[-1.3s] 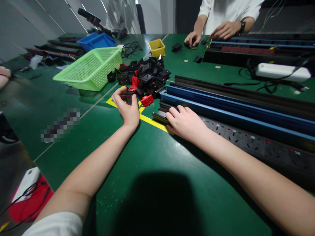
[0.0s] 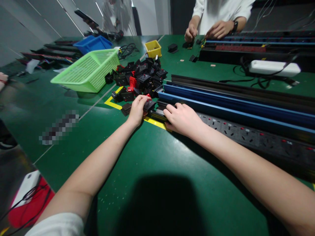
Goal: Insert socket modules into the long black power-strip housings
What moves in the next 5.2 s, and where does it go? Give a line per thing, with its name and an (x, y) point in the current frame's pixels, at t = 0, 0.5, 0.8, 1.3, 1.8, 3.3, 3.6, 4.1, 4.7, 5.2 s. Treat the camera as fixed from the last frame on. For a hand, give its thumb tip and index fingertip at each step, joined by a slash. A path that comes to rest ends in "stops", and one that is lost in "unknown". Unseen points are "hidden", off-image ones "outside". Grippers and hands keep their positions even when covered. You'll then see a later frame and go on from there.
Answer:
black socket module: (150, 106) (151, 106) (153, 107) (156, 108) (158, 109) hidden hidden hidden hidden hidden
left hand: (147, 97)/(150, 100) (149, 99)/(149, 98) (153, 102)/(150, 99) (157, 103)/(153, 101) (160, 104)/(153, 105) (141, 94)/(151, 105) (143, 95)/(151, 105) (145, 95)/(151, 106) (149, 96)/(151, 96) (153, 98)/(156, 95)
right hand: (168, 120)/(168, 116) (168, 120)/(168, 116) (168, 120)/(168, 116) (169, 119)/(165, 108) (168, 120)/(169, 103) (166, 125)/(155, 106) (166, 121)/(158, 110) (168, 118)/(165, 114) stops

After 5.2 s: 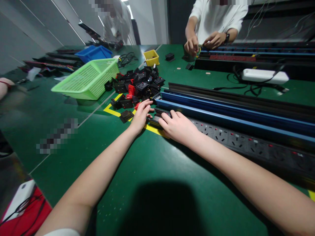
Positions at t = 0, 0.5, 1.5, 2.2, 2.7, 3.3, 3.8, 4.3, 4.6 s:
left hand: (151, 105)/(153, 102) (154, 107)/(156, 102) (151, 108)/(153, 103) (151, 109)/(155, 104) (145, 108)/(147, 104) (147, 109)/(152, 108) (146, 111)/(152, 107) (148, 114)/(151, 105) (146, 112)/(148, 110)

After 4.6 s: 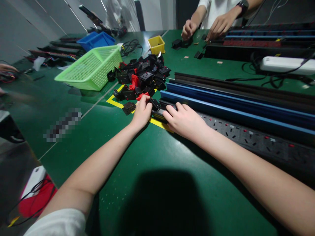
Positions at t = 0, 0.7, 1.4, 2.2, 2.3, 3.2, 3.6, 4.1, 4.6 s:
black socket module: (154, 105) (153, 102) (153, 105) (156, 106) (156, 106) (158, 107) (158, 108) (162, 108) (165, 112)
left hand: (150, 104)/(152, 102) (149, 96)/(152, 94) (148, 97)/(154, 97) (153, 100)/(159, 98) (154, 100)/(158, 97) (157, 104)/(158, 96) (158, 104)/(158, 95) (162, 108)/(162, 98) (166, 110)/(161, 109)
right hand: (170, 119)/(168, 116) (169, 119)/(168, 116) (170, 118)/(169, 116) (171, 120)/(170, 108) (170, 121)/(173, 106) (170, 122)/(176, 109) (170, 122)/(176, 109) (169, 122)/(176, 109) (170, 120)/(166, 100)

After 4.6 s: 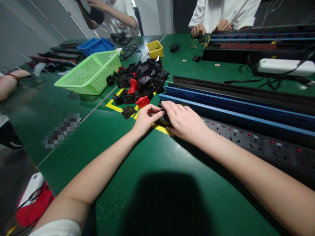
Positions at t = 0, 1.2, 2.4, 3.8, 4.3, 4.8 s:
left hand: (165, 113)/(160, 112) (146, 101)/(151, 105) unknown
right hand: (169, 124)/(164, 104) (168, 123)/(161, 113) (173, 126)/(159, 114) unknown

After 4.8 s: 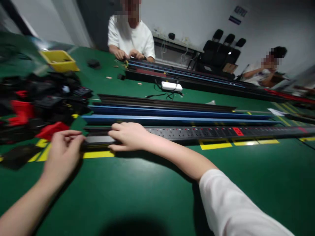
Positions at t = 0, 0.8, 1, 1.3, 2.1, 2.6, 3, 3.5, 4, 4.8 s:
pile of black and red socket modules: (39, 105) (19, 104) (53, 105) (57, 104) (36, 123) (47, 127) (44, 124) (47, 128) (32, 134) (43, 134)
left hand: (89, 133)/(88, 131) (11, 69)/(10, 63) (71, 70)/(69, 65) (78, 80)/(71, 75) (66, 94)/(63, 93) (37, 77)/(16, 58) (33, 86)/(39, 78) (31, 92)/(40, 85) outside/(11, 90) (8, 93)/outside
right hand: (107, 147)/(110, 137) (50, 81)/(68, 76) (75, 87)/(86, 86) (75, 88)/(86, 85) (63, 85)/(78, 90) (34, 90)/(47, 85) (58, 89)/(69, 80) (61, 92)/(70, 85) (47, 98)/(48, 90) (48, 98)/(45, 92)

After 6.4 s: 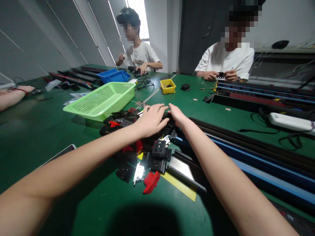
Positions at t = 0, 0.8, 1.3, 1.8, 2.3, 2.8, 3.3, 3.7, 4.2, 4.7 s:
black socket module: hidden hidden hidden (164, 164) (167, 165) (167, 164) (165, 163) (164, 162) (162, 160) (157, 168)
pile of black and red socket modules: (144, 140) (133, 136) (134, 147) stops
left hand: (168, 121)/(168, 109) (158, 167)/(162, 155) (173, 162)/(174, 154) (155, 155)/(157, 149) (159, 151)/(166, 151) (159, 152)/(166, 153) (165, 154)/(168, 154) (172, 156)/(170, 160) (166, 154)/(165, 166) (135, 154)/(152, 157)
right hand: (169, 103)/(165, 107) (172, 109)/(169, 111) (215, 204)/(202, 179) (214, 197)/(204, 176) stops

